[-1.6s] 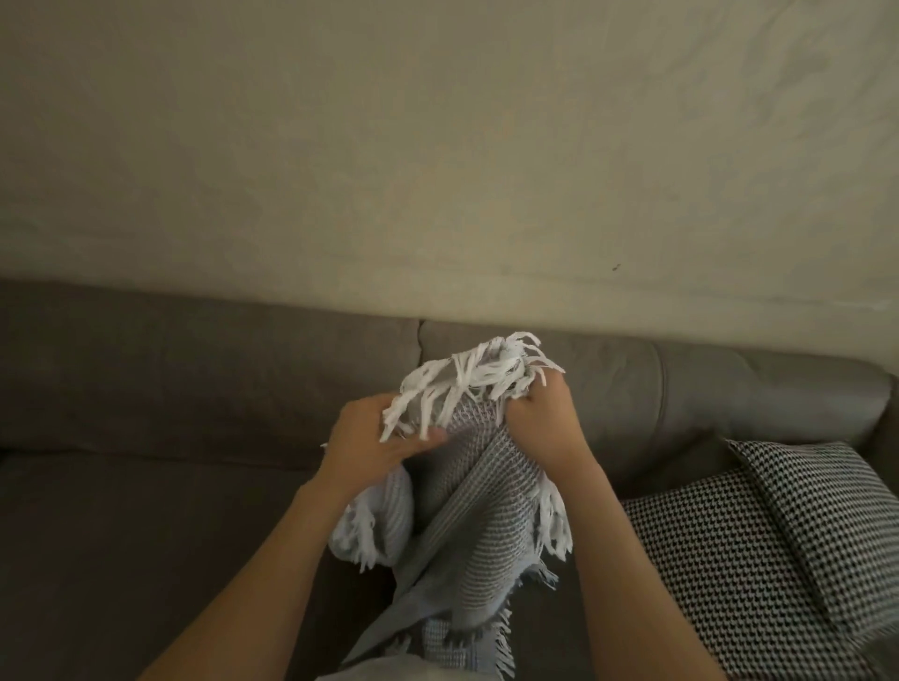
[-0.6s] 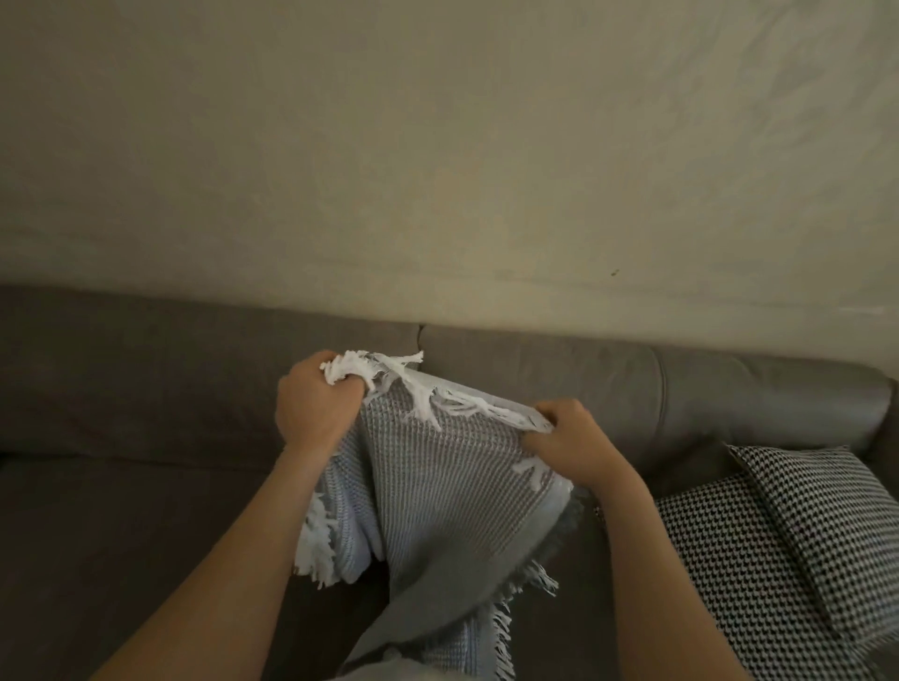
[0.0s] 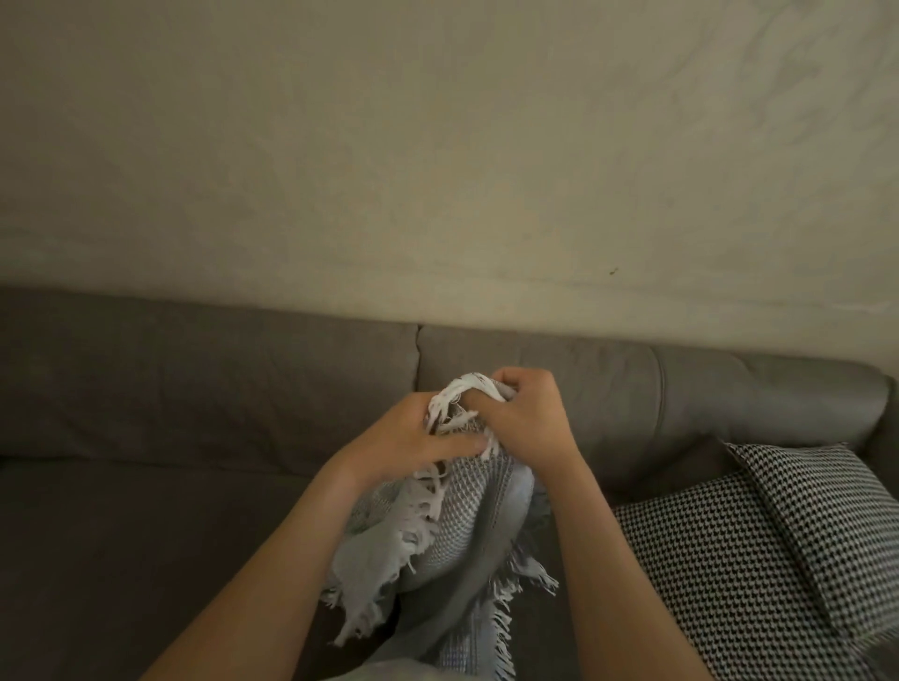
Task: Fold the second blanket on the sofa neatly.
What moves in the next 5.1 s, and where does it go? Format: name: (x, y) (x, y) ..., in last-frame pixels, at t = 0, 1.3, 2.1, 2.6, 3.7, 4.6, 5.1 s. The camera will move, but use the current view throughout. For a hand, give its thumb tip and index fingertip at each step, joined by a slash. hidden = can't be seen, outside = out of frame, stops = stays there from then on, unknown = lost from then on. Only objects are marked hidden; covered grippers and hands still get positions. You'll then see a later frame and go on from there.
gray fringed blanket: (452, 527) (408, 516) (394, 465) (412, 444) (366, 499) (377, 499) (385, 505)
left hand: (483, 438)/(490, 419) (385, 322)/(393, 337) (326, 252)/(340, 248) (302, 242)/(320, 237) (357, 235)/(368, 258) (335, 268)/(352, 268) (319, 310)/(333, 299)
right hand: (467, 397)/(487, 411) (437, 451)/(448, 416) (501, 387)/(497, 388) (505, 297)/(492, 268) (375, 441)/(389, 444) (417, 463)/(424, 488) (442, 490)/(439, 509)

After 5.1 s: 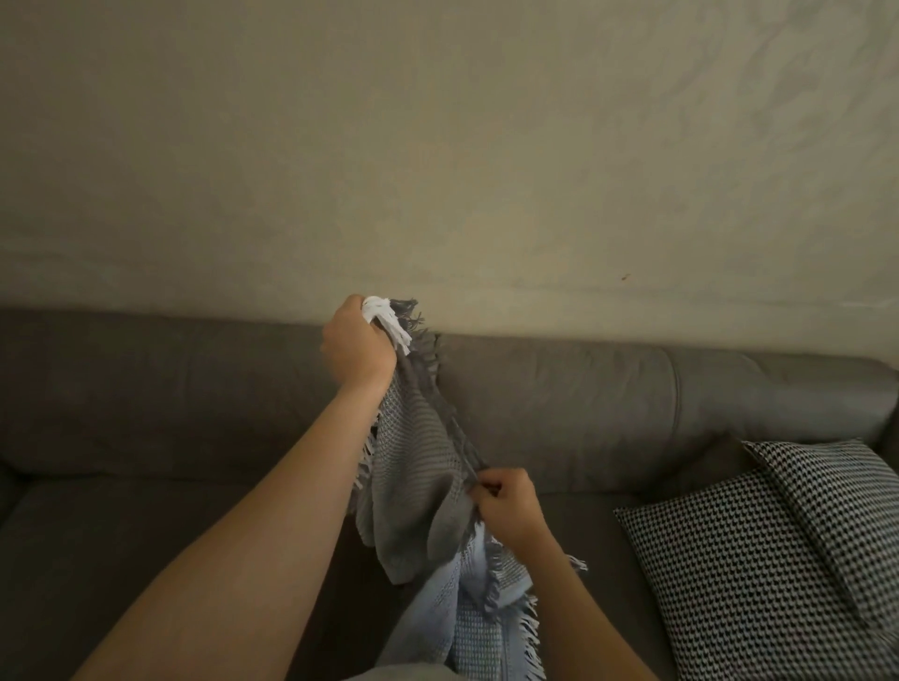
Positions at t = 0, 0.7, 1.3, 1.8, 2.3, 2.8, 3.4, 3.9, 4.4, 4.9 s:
gray fringed blanket: (428, 506) (451, 512) (470, 446) (467, 512) (462, 493) (443, 495) (432, 421) (426, 402) (424, 485) (418, 463)
left hand: (361, 321)/(373, 310) (343, 356)/(361, 358) (316, 292)/(320, 285) (455, 391)/(467, 383) (476, 393)/(462, 395) (449, 368)/(444, 362) (367, 206)/(373, 230) (324, 198)/(333, 214) (385, 234)/(389, 254) (428, 261)/(407, 270)
right hand: (478, 491)/(477, 510) (532, 461)/(525, 470) (514, 280)/(501, 269) (455, 373)/(462, 384) (478, 388)/(479, 382) (481, 450)/(501, 453) (449, 334)/(478, 317) (548, 299)/(540, 286) (410, 464)/(429, 445) (473, 397)/(459, 370)

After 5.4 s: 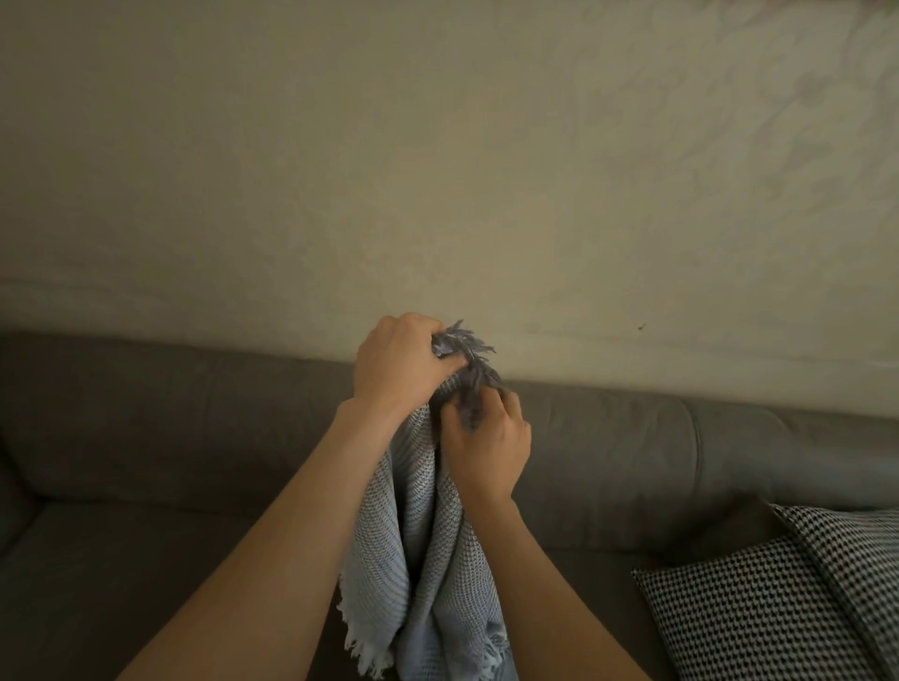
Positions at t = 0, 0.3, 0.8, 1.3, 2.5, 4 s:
gray fringed blanket: (421, 534) (423, 523) (444, 488) (442, 493) (461, 503) (469, 567)
left hand: (470, 351)/(447, 350) (446, 337)/(439, 336) (378, 312)/(371, 312) (383, 302)/(384, 291) (358, 329)/(360, 335) (484, 447)/(472, 473)
right hand: (458, 402)/(465, 407) (463, 454)/(470, 463) (558, 453)/(552, 435) (515, 506)/(519, 519) (582, 483)/(572, 491) (493, 431)/(496, 428)

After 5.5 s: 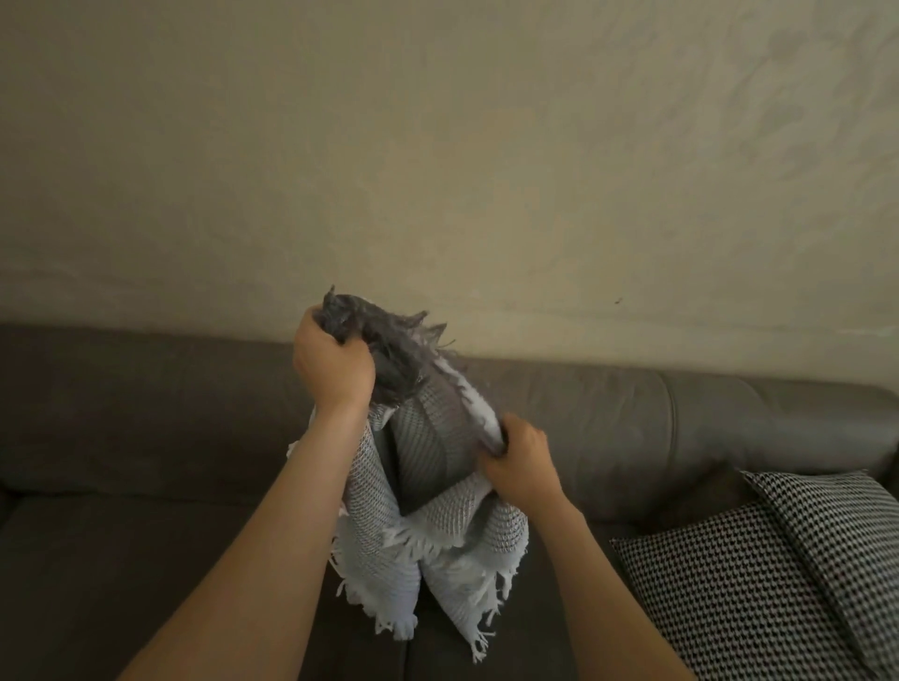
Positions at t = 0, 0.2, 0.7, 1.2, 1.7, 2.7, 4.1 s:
gray fringed blanket: (428, 484) (422, 483) (414, 477) (403, 480) (405, 489) (441, 492) (455, 552)
left hand: (346, 328)/(351, 323) (345, 342)/(353, 328) (348, 325)/(354, 319) (362, 325)/(366, 325) (350, 324)/(352, 320) (344, 357)/(345, 355) (445, 387)/(453, 419)
right hand: (483, 451)/(496, 451) (448, 494)/(468, 490) (485, 457)/(490, 442) (422, 484)/(433, 435) (429, 559)/(462, 538) (549, 446)/(550, 407) (454, 475)/(483, 408)

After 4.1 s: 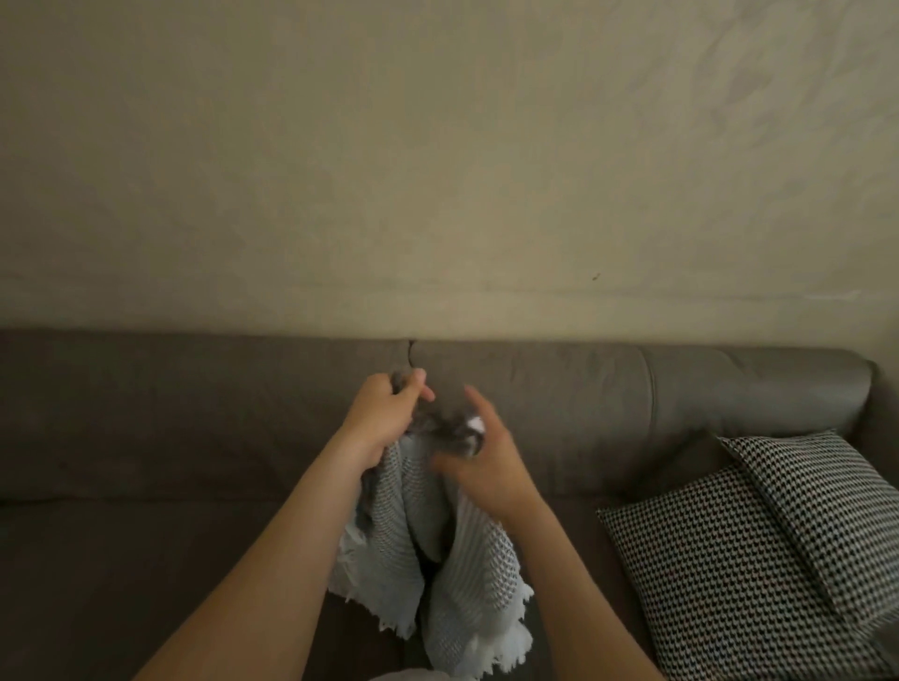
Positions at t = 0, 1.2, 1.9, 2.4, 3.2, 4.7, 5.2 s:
gray fringed blanket: (438, 534) (445, 503) (430, 525) (436, 513) (443, 553) (427, 543) (427, 550)
left hand: (422, 370)/(431, 402) (414, 419)/(432, 431) (421, 450)/(413, 452) (395, 417)/(396, 426) (447, 464)/(464, 429) (415, 431)/(416, 437) (438, 431)/(432, 443)
right hand: (435, 458)/(462, 389) (501, 386)/(482, 389) (448, 449)/(459, 454) (488, 427)/(502, 436) (444, 456)/(458, 464) (470, 428)/(491, 448) (445, 439)/(467, 461)

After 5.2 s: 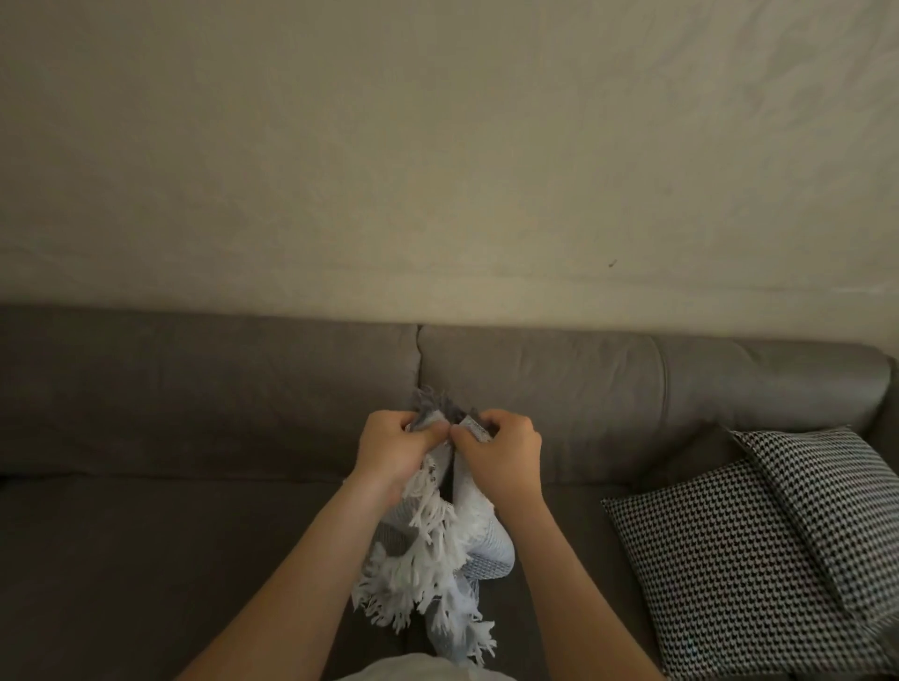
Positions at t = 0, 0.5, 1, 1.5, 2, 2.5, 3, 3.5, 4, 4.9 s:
gray fringed blanket: (438, 541) (438, 542) (442, 545) (447, 539) (455, 515) (484, 442) (428, 419) (471, 475) (430, 404) (429, 442)
left hand: (451, 420)/(445, 432) (445, 419)/(451, 434) (442, 423)/(449, 431) (454, 439)/(480, 430) (459, 458)/(453, 457) (454, 315)/(440, 325) (408, 292)/(395, 294) (347, 356)/(348, 358) (404, 255)/(391, 229) (381, 284)/(345, 312)
right hand: (458, 428)/(481, 451) (458, 431)/(472, 459) (462, 437)/(455, 447) (476, 426)/(474, 434) (502, 383)/(501, 368) (633, 289)/(639, 256) (553, 328)/(544, 318) (500, 359)/(542, 387) (515, 336)/(519, 336) (488, 371)/(492, 351)

